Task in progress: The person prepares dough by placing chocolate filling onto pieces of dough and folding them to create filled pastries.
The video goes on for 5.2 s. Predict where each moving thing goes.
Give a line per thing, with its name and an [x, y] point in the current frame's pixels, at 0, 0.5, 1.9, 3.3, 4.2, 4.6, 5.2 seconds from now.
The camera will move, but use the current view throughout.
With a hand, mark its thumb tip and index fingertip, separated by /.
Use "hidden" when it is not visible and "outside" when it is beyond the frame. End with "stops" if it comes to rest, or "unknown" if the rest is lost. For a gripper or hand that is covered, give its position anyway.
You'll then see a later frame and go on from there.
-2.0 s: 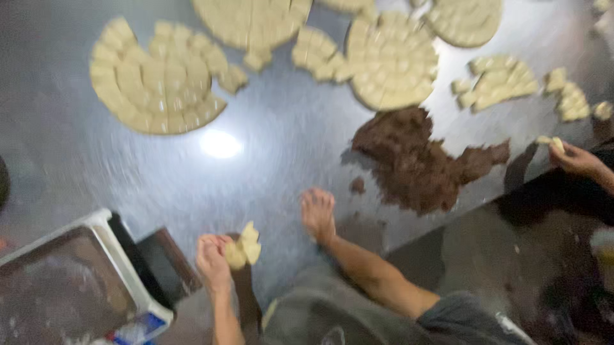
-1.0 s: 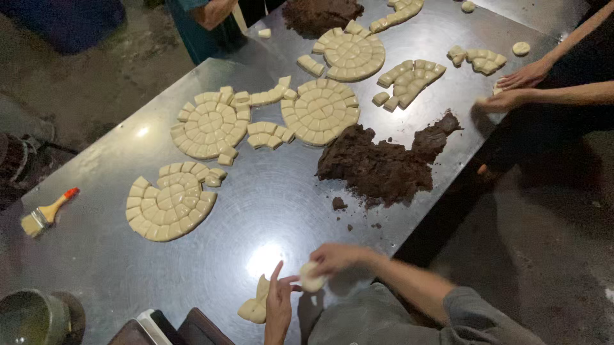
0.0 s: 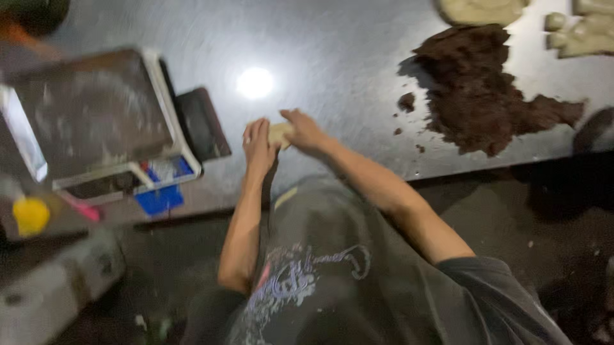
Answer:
pale dough piece: [282, 132] [301, 128] [368, 98] [409, 69] [411, 78] [401, 85] [429, 83]
pale dough piece: [284, 134] [285, 128] [307, 117] stops
small square dough piece: [258, 123] [252, 117] [278, 98] stops
small lump of chocolate filling: [407, 102] [407, 102] [430, 73] [420, 76] [414, 85] [406, 89] [433, 93]
left hand: [278, 144]/[266, 120] [285, 134]/[264, 108] [345, 105]/[338, 93] [372, 88]/[377, 76] [378, 93]/[381, 90] [363, 91]/[372, 85] [388, 97]/[387, 83]
right hand: [285, 133]/[280, 109] [288, 133]/[295, 121] [397, 78]/[388, 71] [395, 104]/[398, 84] [392, 104]/[391, 93] [422, 98]/[426, 83] [407, 105]/[403, 93]

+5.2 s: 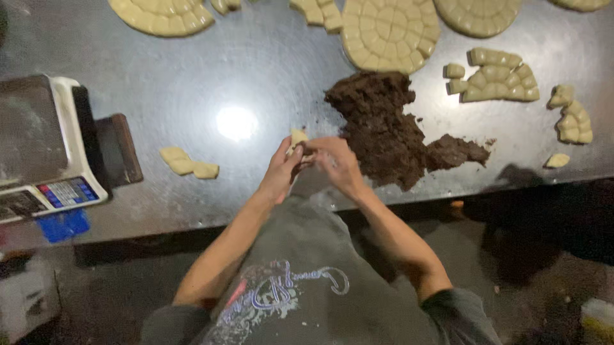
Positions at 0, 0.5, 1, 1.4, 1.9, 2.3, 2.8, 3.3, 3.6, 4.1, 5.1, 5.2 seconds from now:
pale dough piece: [298, 141] [290, 147] [271, 150] [278, 139] [252, 132] [260, 151] [309, 173] [306, 167] [304, 164] [276, 175] hidden hidden
pale dough piece: [205, 170] [205, 170] [205, 170] [205, 170] [205, 170] [205, 170] [205, 170] [205, 170] [205, 170] [205, 170] [244, 153] [249, 156]
small lump of chocolate filling: [303, 149] [287, 151] hidden hidden hidden hidden hidden hidden hidden hidden hidden hidden
left hand: [301, 147]/[305, 134] [296, 161]/[296, 127] [260, 126]/[277, 126] [263, 124]/[281, 123] [246, 128]/[258, 118] [260, 152]/[272, 153] [229, 145]/[235, 135] [180, 161]/[184, 164] [256, 153]/[262, 150] [268, 169]/[269, 167] [247, 152]/[245, 141] [242, 150]/[243, 143]
right hand: [316, 154]/[311, 144] [296, 148]/[292, 128] [271, 148]/[273, 137] [283, 144]/[288, 140] [265, 141]/[264, 128] [265, 145]/[268, 122] [304, 169]/[306, 167] [283, 144]/[287, 128] [306, 146]/[310, 148] [284, 169]/[284, 172] [252, 165]/[249, 145] [250, 164]/[250, 144]

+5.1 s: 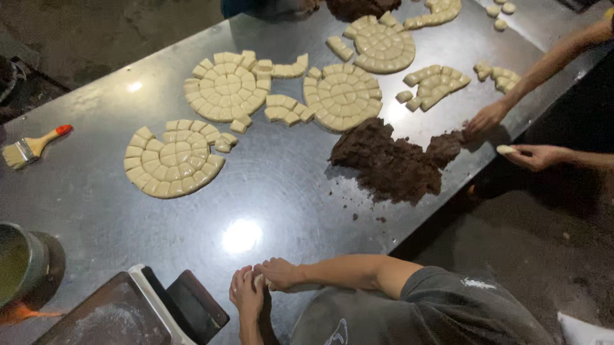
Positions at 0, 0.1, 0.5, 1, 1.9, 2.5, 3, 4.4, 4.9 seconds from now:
pale dough piece: [259, 280] [264, 280] [274, 282] [267, 296] [284, 264] [281, 261] [291, 234] [323, 196] [290, 239]
left hand: [261, 277]/[255, 269] [256, 278]/[253, 272] [271, 273]/[261, 263] [269, 289]/[266, 285] [285, 259]/[283, 252] [281, 256]/[280, 251] [290, 230]/[288, 226] [307, 201]/[303, 187] [271, 237]/[274, 223]
right hand: [271, 286]/[259, 270] [269, 286]/[259, 268] [283, 287]/[275, 277] [352, 227]/[342, 218] [314, 230]/[314, 228] [334, 204]/[332, 203] [340, 171]/[339, 165] [327, 197]/[324, 186] [299, 247]/[289, 238]

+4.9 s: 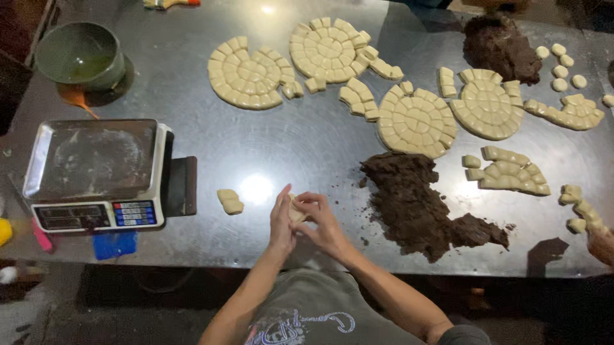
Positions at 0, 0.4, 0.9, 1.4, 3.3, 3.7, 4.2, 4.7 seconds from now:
pale dough piece: [296, 209] [289, 221] [290, 222] [300, 227] [432, 153] hidden hidden hidden
pale dough piece: [233, 206] [233, 206] [233, 206] [233, 206] [247, 223] [246, 218] [304, 212] [342, 230]
small square dough piece: [227, 196] [227, 196] [227, 196] [227, 196] hidden hidden [284, 214] [256, 178]
left hand: [283, 194]/[294, 188] [281, 204]/[296, 198] [281, 205]/[297, 219] [301, 209]/[301, 193] [258, 229]/[251, 206] [252, 218]/[243, 218] [281, 210]/[277, 194] [275, 201]/[267, 182]
right hand: [298, 221]/[296, 206] [292, 214]/[296, 205] [293, 228]/[293, 219] [300, 218]/[292, 218] [426, 170]/[420, 166] [388, 136]/[377, 136] [294, 217]/[295, 208] [333, 238]/[336, 225]

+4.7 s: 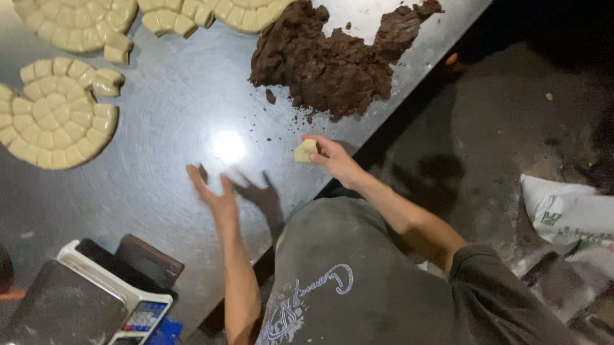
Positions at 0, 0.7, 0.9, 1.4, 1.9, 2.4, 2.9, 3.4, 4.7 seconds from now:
pale dough piece: [306, 150] [263, 165] [260, 150] [271, 125] [270, 112] [241, 172] [238, 185] [245, 176] [240, 192]
small square dough piece: [194, 172] [207, 161] stops
left hand: [229, 177]/[204, 169] [259, 161]/[259, 154] [261, 150]/[256, 140] [266, 121]/[271, 116] [271, 113]/[269, 100] [237, 172]/[236, 160] [233, 185]/[233, 172] [237, 175]/[251, 159] [227, 177]/[230, 160]
right hand: [307, 158]/[299, 142] [333, 53]/[334, 39] [343, 37]/[340, 30] [353, 54]/[351, 45] [330, 59]/[320, 49] [295, 104]/[293, 99] [319, 142]/[316, 138] [265, 170]/[254, 157] [262, 197]/[252, 183]

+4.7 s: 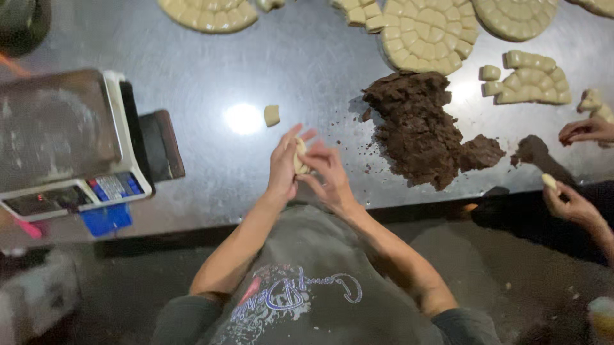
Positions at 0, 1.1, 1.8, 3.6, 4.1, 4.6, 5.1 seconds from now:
pale dough piece: [301, 157] [326, 177] hidden hidden hidden hidden hidden
small square dough piece: [272, 115] [272, 115] [272, 115] [272, 115] [272, 125] [255, 179] [289, 164]
left hand: [289, 139]/[300, 130] [329, 167]/[327, 165] [176, 179]/[158, 168] [267, 179]/[269, 171] [261, 171]/[263, 163] [254, 174]/[257, 171] [296, 161]/[292, 159]
right hand: [301, 177]/[305, 161] [324, 159]/[326, 146] [297, 175]/[296, 164] [308, 114]/[306, 101] [273, 136]/[277, 122] [268, 170]/[266, 173] [385, 95]/[389, 87]

